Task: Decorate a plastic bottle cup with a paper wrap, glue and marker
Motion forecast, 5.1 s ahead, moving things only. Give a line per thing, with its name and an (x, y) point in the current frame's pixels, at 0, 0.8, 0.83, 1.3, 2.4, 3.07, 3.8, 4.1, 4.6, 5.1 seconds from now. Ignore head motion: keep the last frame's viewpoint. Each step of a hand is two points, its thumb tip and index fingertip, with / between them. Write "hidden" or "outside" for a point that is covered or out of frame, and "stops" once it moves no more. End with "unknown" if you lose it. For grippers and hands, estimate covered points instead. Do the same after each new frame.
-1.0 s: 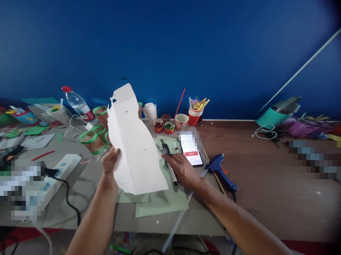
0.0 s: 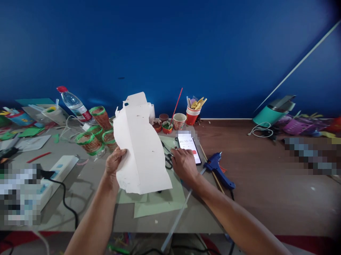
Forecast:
white cut paper sheet: (140, 147) (150, 151) (150, 151) (152, 152) (161, 128) (170, 125) (155, 117) (152, 125) (152, 133) (152, 133)
black-handled scissors: (168, 157) (170, 150) (170, 149) (172, 143) (186, 145) (193, 140) (201, 145) (165, 173) (157, 175) (154, 174)
left hand: (126, 152)/(127, 144) (139, 156)/(141, 150) (140, 157)/(141, 150) (141, 156)/(141, 153) (145, 154)/(150, 152) (154, 155)/(158, 153) (149, 149)/(151, 147) (149, 149)/(152, 148) (145, 148)/(150, 147) (145, 147)/(150, 147)
right hand: (174, 157)/(171, 155) (176, 162)/(171, 160) (176, 161)/(171, 158) (178, 150)/(174, 142) (180, 149)/(183, 141) (188, 144)/(191, 139) (189, 150)/(195, 140) (166, 180)/(162, 169) (157, 186)/(158, 180) (162, 178)/(159, 179)

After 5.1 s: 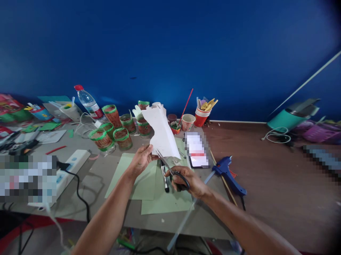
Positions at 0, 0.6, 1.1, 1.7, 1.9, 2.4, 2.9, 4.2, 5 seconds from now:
left hand: (154, 146)/(158, 146) (155, 146)/(156, 151) (156, 146)/(158, 150) (161, 149)/(162, 140) (162, 150)/(162, 140) (161, 149)/(163, 144) (161, 149)/(162, 146) (163, 149)/(164, 144) (167, 153)/(165, 144)
right hand: (171, 178)/(167, 178) (169, 181)/(165, 182) (169, 178)/(165, 177) (168, 173)/(165, 173) (168, 173)/(165, 173) (167, 173)/(165, 172) (169, 170)/(165, 171) (164, 174)/(166, 173) (166, 172)/(166, 168)

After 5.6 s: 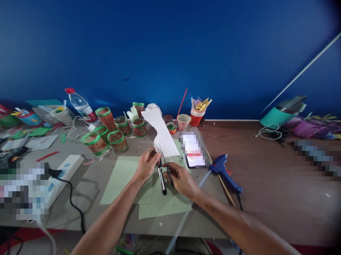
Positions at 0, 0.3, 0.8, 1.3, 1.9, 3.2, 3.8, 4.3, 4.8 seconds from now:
white cut paper sheet: (162, 132) (161, 132) (159, 133) (157, 137) (164, 145) (161, 144) stops
black-handled scissors: (168, 168) (167, 167) (168, 171) (170, 183) (169, 174) (173, 171) (170, 166) (168, 166) (180, 162)
left hand: (162, 153)/(159, 156) (160, 152)/(158, 155) (154, 149)/(155, 149) (150, 151)/(151, 150) (158, 158)/(159, 161) (151, 152)/(152, 149) (149, 151)/(149, 147) (153, 152)/(152, 148) (149, 150)/(150, 149)
right hand: (162, 174)/(161, 169) (166, 174)/(161, 172) (162, 180)/(161, 175) (183, 199)/(164, 193) (173, 184)/(164, 180) (175, 183)/(170, 175) (174, 178)/(170, 169) (173, 177)/(169, 166) (187, 171)/(174, 168)

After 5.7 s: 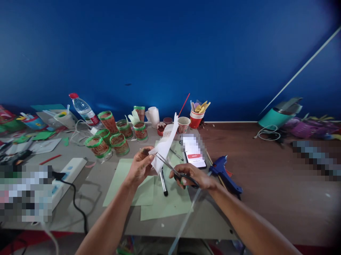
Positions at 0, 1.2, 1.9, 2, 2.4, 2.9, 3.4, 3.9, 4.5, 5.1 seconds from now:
left hand: (154, 156)/(153, 150) (154, 154)/(153, 150) (153, 152)/(150, 154) (153, 151)/(150, 154) (155, 152)/(153, 155) (156, 153)/(153, 155) (156, 154)/(152, 155) (154, 153)/(152, 157) (153, 152)/(151, 156) (150, 151)/(146, 152)

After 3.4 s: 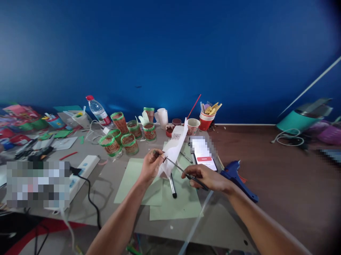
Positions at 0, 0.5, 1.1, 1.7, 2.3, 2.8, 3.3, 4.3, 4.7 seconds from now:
right hand: (189, 184)/(183, 181) (193, 182)/(184, 182) (196, 181)/(185, 181) (196, 179)/(185, 178) (185, 181)/(182, 173) (186, 180)/(183, 173) (195, 187)/(181, 185) (194, 181)/(184, 180) (192, 183)/(183, 180)

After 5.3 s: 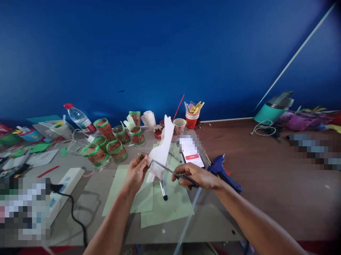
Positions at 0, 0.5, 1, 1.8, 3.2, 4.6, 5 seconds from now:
left hand: (149, 157)/(147, 162) (150, 157)/(148, 162) (149, 157)/(148, 160) (154, 158)/(153, 164) (156, 160)/(154, 160) (159, 162)/(159, 163) (160, 163)/(159, 164)
right hand: (177, 183)/(173, 183) (177, 181)/(174, 182) (175, 179)/(173, 180) (171, 181)/(166, 176) (167, 183)/(164, 176) (165, 181)/(165, 178) (165, 179)/(165, 178)

